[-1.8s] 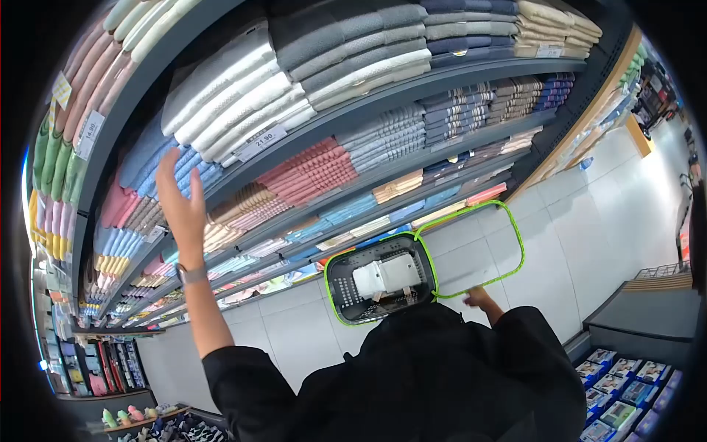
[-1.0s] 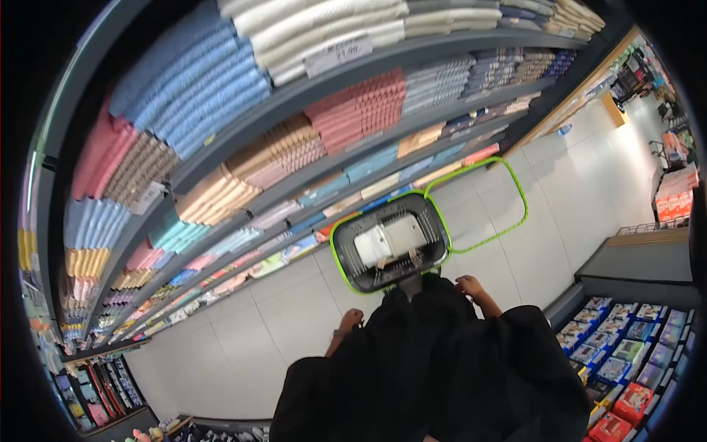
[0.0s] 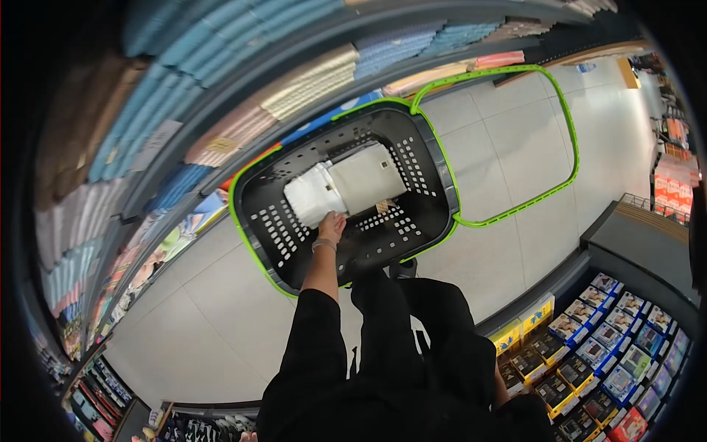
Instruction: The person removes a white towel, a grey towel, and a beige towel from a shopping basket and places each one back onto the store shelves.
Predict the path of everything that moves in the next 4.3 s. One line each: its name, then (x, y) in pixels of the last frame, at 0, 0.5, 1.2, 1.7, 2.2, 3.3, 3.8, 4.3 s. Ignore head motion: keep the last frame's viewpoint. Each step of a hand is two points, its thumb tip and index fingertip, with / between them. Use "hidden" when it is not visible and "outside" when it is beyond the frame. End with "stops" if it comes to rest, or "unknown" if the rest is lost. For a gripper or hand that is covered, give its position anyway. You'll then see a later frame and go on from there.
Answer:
white folded towel: (313, 196) (314, 192) (518, 414) hidden hidden hidden hidden hidden
left hand: (333, 208)/(337, 211) (300, 209)/(306, 208) (450, 424)/(474, 390) unknown
right hand: (485, 350)/(481, 348) (484, 336)/(477, 334) (517, 399)/(441, 420) unknown

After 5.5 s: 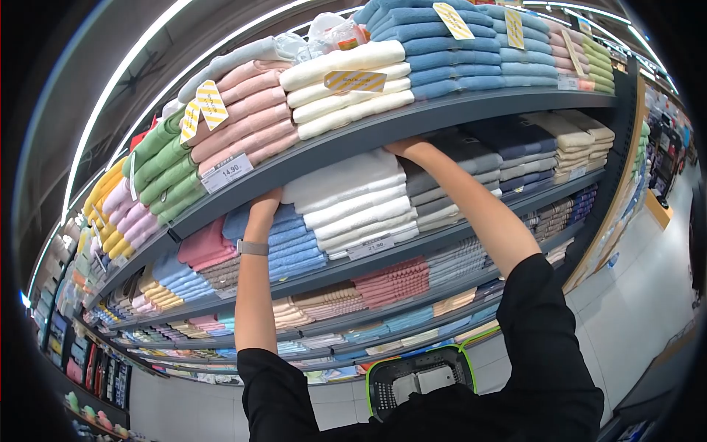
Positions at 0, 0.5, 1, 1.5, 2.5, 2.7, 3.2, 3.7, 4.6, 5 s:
left hand: (279, 167)/(269, 163) (314, 195)/(298, 187) (317, 212)/(304, 182) (325, 222)/(311, 182) (337, 212)/(321, 170) (350, 228)/(344, 196) (416, 431)/(415, 430) (415, 418)/(417, 421) (432, 392)/(424, 392) (434, 388)/(428, 389)
right hand: (368, 132)/(372, 113) (360, 162)/(359, 147) (372, 199)/(362, 156) (384, 195)/(367, 155) (389, 198)/(377, 166) (412, 201)/(409, 173) (501, 386)/(499, 384) (511, 417)/(509, 420) outside outside

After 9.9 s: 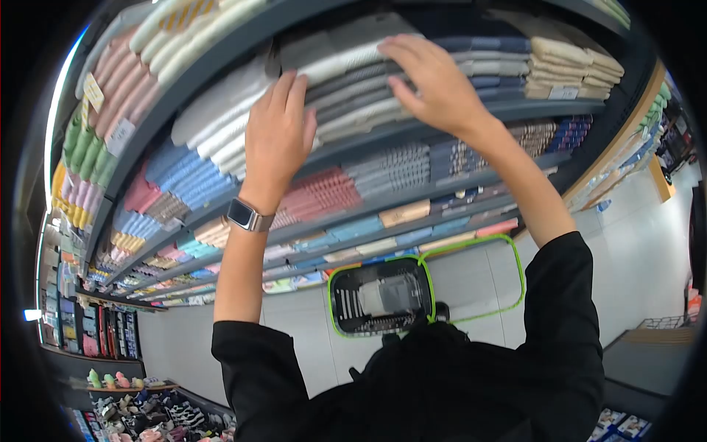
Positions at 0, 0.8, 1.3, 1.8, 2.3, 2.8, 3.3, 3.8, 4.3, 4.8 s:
grey folded towel: (398, 293) (398, 293) (398, 293) (400, 291) (391, 310) (382, 328) (400, 312) (441, 280) (425, 279) (416, 265)
left hand: (309, 109)/(306, 76) (352, 336)/(355, 339) (385, 311)/(383, 311) (392, 299)/(390, 299) (373, 323)/(377, 315) (334, 338)/(349, 324) (365, 291)/(376, 284) (407, 251)/(415, 250) (377, 243)/(386, 244) (373, 247)/(370, 233)
right hand: (396, 78)/(388, 48) (423, 363)/(426, 360) (420, 358)/(436, 352) (426, 358)/(441, 352) (421, 331)/(396, 328) (407, 356)/(402, 342) (425, 331)/(422, 312) (477, 285)/(466, 277) (466, 269)/(452, 272) (467, 245)/(445, 242)

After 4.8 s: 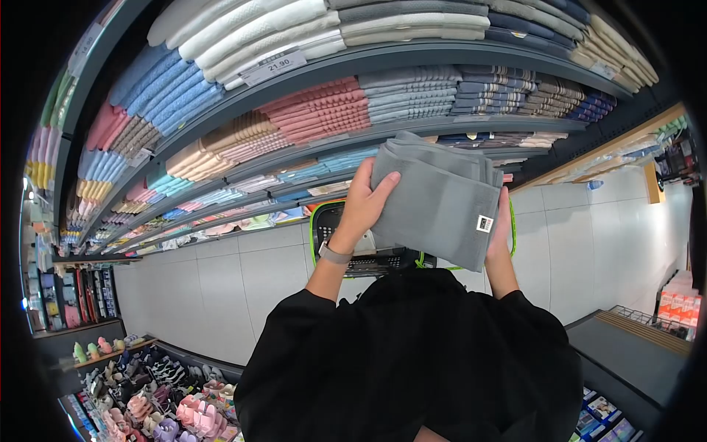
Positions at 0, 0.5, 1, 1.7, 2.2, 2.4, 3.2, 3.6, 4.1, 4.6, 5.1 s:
grey folded towel: (435, 203) (433, 203) (441, 211) (439, 160) (512, 11) outside outside outside outside outside outside
left hand: (397, 176)/(391, 159) (396, 182)/(377, 140) (426, 214)/(431, 199) (396, 144)/(391, 125) outside outside outside outside outside outside outside

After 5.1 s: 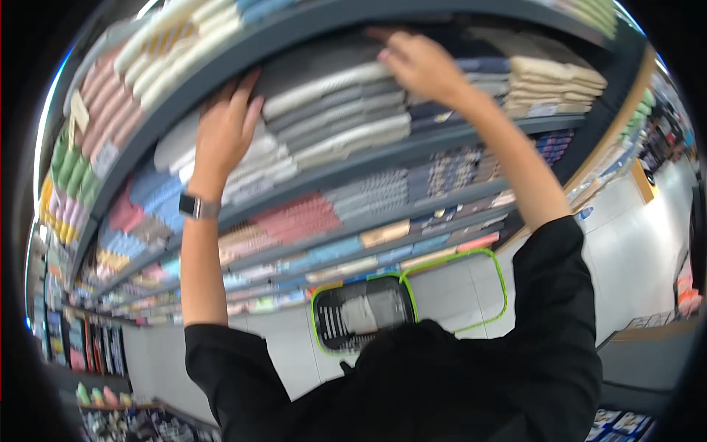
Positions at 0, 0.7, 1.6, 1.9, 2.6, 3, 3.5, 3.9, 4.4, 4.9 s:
cream folded towel with label: (358, 315) (358, 315) (358, 315) (358, 315) (358, 315) (358, 313) (345, 314) (355, 330) (423, 347) (448, 358)
left hand: (258, 99)/(256, 69) (343, 370)/(339, 366) (333, 357)/(335, 358) (352, 382)/(352, 381) (366, 328)/(368, 329) (361, 319)/(364, 321) (340, 320)/(344, 319) (345, 344)/(351, 337) (416, 367)/(414, 359) (401, 355)/(414, 345)
right hand: (382, 54)/(374, 33) (415, 285)/(411, 284) (432, 351)/(433, 351) (430, 352)/(430, 354) (424, 337)/(422, 334) (421, 334)/(419, 332) (417, 336)/(414, 333) (388, 344)/(377, 349) (458, 342)/(439, 337) (481, 342)/(463, 340)

